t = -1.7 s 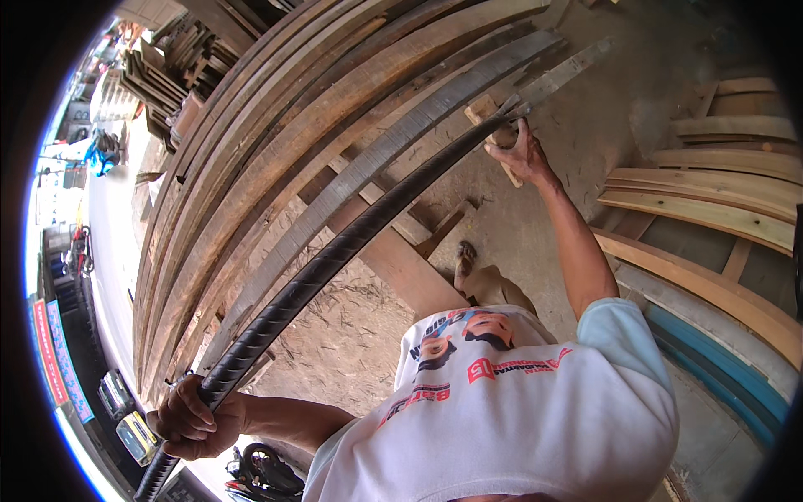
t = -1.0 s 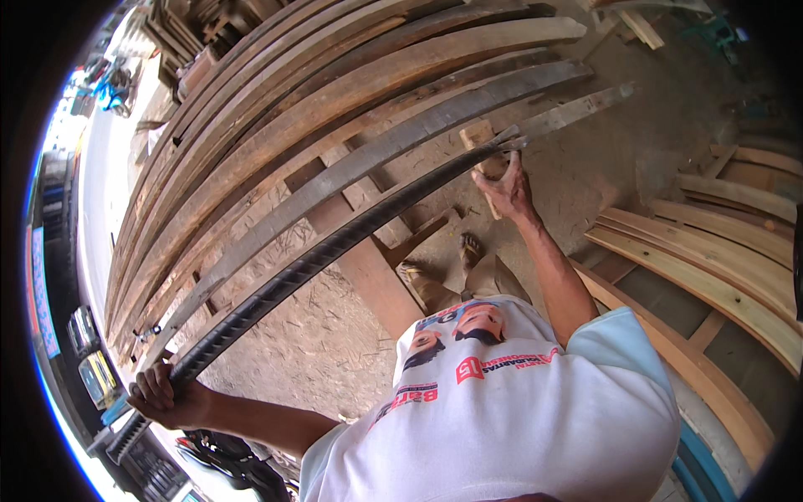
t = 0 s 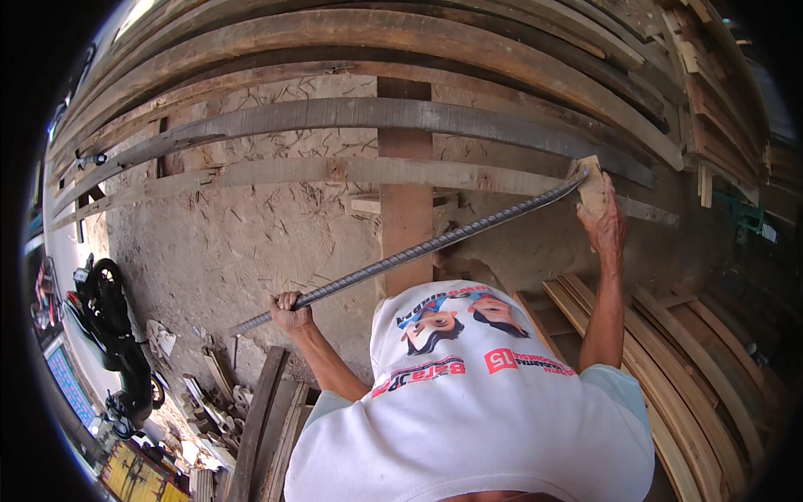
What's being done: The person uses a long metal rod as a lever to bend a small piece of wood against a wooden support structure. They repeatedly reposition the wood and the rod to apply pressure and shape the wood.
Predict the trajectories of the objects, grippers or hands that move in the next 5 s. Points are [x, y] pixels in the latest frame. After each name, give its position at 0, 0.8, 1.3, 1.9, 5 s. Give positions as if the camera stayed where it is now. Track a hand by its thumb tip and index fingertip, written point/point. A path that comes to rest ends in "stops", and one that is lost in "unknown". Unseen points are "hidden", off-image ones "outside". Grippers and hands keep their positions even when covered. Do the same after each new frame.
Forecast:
long ribbed steel crowbar: [420, 250] [313, 334] [299, 268] [596, 317] hidden
small wooden block: [592, 191] [372, 120] [373, 132] [382, 108] [365, 177]
left hand: [266, 294]/[275, 303] [223, 352]/[237, 349] [253, 242]/[276, 256] [425, 117]/[368, 88] [386, 195]/[351, 197]
right hand: [585, 205]/[612, 174] [363, 135]/[386, 98] [340, 279]/[334, 235] [661, 319]/[628, 269] unknown

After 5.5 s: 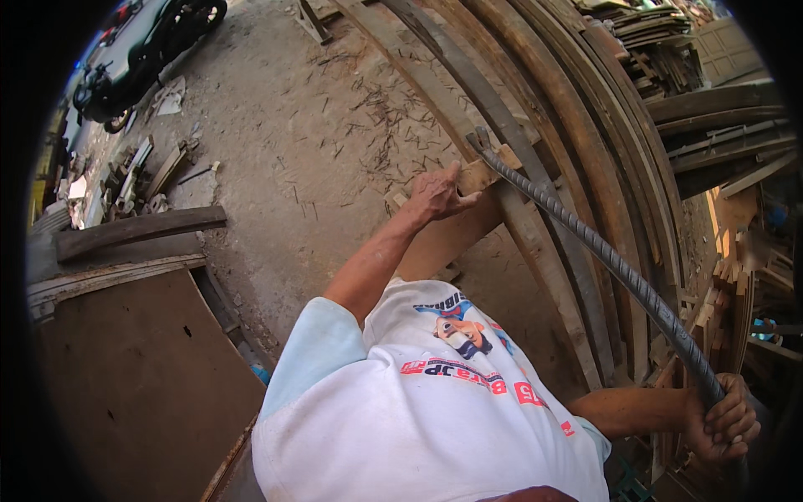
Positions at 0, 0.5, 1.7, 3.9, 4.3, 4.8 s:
long ribbed steel crowbar: [640, 289] [644, 296] [567, 304] [536, 49] [549, 183] [537, 219]
small wooden block: [481, 173] [475, 170] [471, 81] [457, 106] [471, 159] [455, 162]
left hand: [477, 198]/[453, 177] [466, 196]/[449, 172] [462, 99]/[459, 68] [430, 120]/[458, 80] [444, 160]/[478, 134] [431, 165]/[464, 140]
right hand: [741, 448]/[728, 438] [721, 430]/[708, 429] [660, 468]/[653, 450] unknown

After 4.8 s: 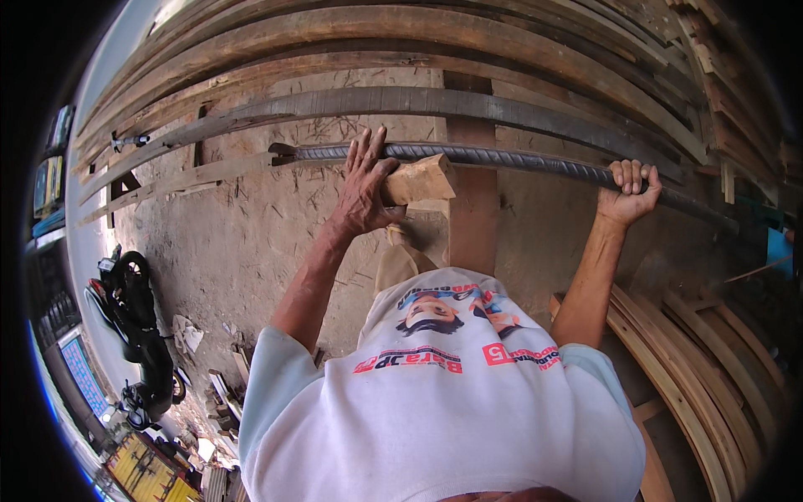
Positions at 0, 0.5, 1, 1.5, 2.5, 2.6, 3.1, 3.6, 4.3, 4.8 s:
long ribbed steel crowbar: [521, 162] [521, 155] [509, 109] [508, 141] [512, 154] [509, 146] [503, 149] [514, 148] [532, 146] [531, 162]
small wooden block: [414, 184] [385, 206] [360, 181] [338, 158] [326, 158] [337, 152] [340, 158] [323, 160] [322, 168] [322, 167]
left hand: [402, 206]/[398, 164] [391, 234]/[370, 197] [371, 209]/[345, 199] [357, 173]/[334, 180] [348, 172]/[329, 180] [350, 171]/[333, 180] [355, 178]/[336, 180] [347, 178]/[327, 187] [342, 182]/[325, 192] [342, 175]/[329, 195]

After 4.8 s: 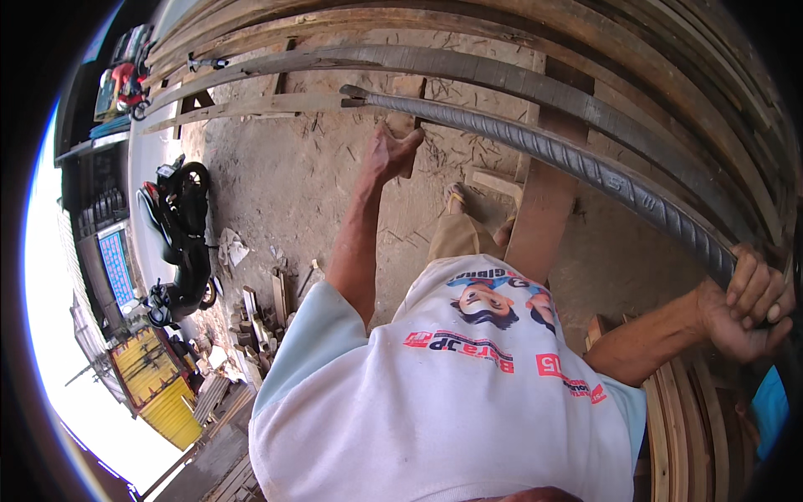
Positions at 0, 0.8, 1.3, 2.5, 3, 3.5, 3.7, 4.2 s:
long ribbed steel crowbar: [621, 188] [572, 164] [593, 179] hidden hidden [638, 79] [627, 168] [543, 210]
small wooden block: [404, 122] [419, 107] [412, 105] [398, 116] [398, 115] [396, 111] [403, 114] [372, 112]
left hand: [423, 136]/[405, 151] [427, 135]/[404, 133] [408, 130]/[385, 116] [406, 144]/[386, 138] [410, 139]/[389, 133] [407, 141]/[385, 134] [410, 145]/[385, 131] [377, 136]/[360, 91]
right hand: [779, 311]/[764, 310] [697, 238]/[685, 246] [733, 298]/[719, 296] unknown

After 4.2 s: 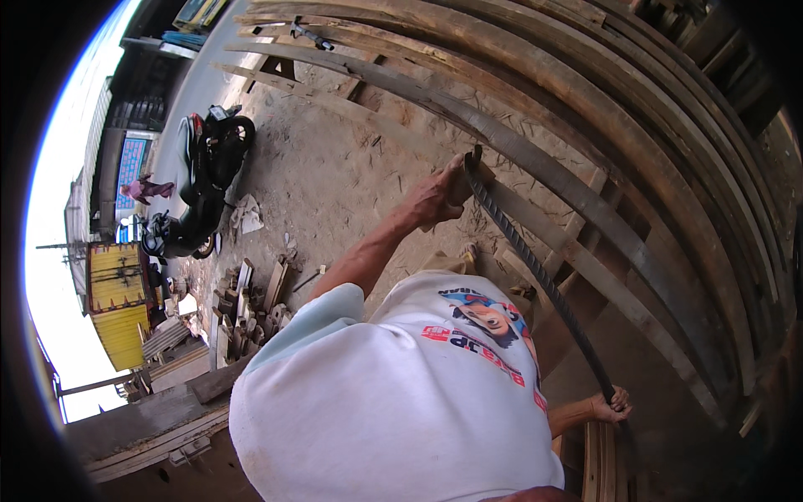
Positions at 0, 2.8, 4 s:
long ribbed steel crowbar: [565, 314] [270, 107] [369, 126]
small wooden block: [464, 183] [323, 106] [332, 110]
left hand: [460, 207]/[460, 158] [323, 128]/[323, 96] [341, 116]/[349, 100]

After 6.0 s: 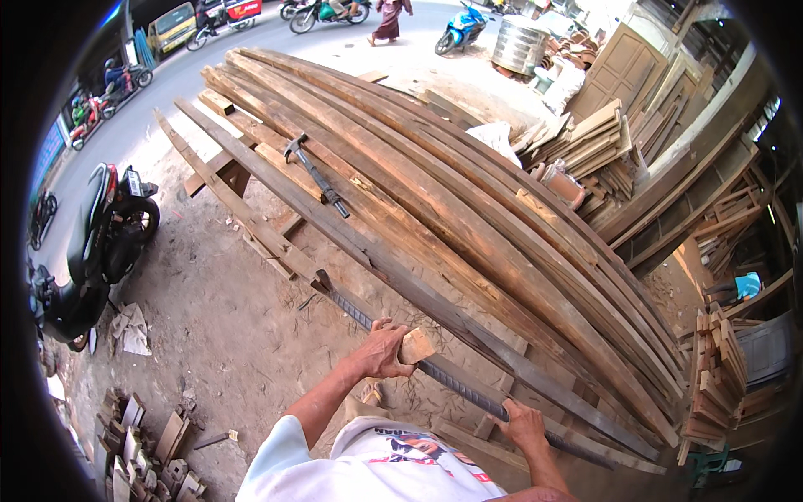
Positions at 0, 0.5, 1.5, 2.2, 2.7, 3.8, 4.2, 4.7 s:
long ribbed steel crowbar: [458, 387] [444, 385] [457, 352] [433, 319] [477, 349] [417, 399] [437, 385] [482, 359]
small wooden block: [414, 348] [416, 355] [327, 347] [356, 336] [335, 301] [311, 294] [342, 264] [419, 338]
left hand: [410, 369]/[409, 337] [407, 376]/[410, 346] [347, 356]/[327, 320] [359, 361]/[342, 333] [344, 320]/[323, 308] [309, 321]/[308, 272] [345, 269]/[332, 227] [410, 366]/[417, 320]
right hand: [491, 420]/[509, 411] [466, 432]/[466, 425] [615, 398]/[574, 344] [659, 379]/[586, 311] [633, 373]/[607, 375] [502, 437]/[493, 441] [570, 437]/[554, 436] [629, 385]/[600, 377]

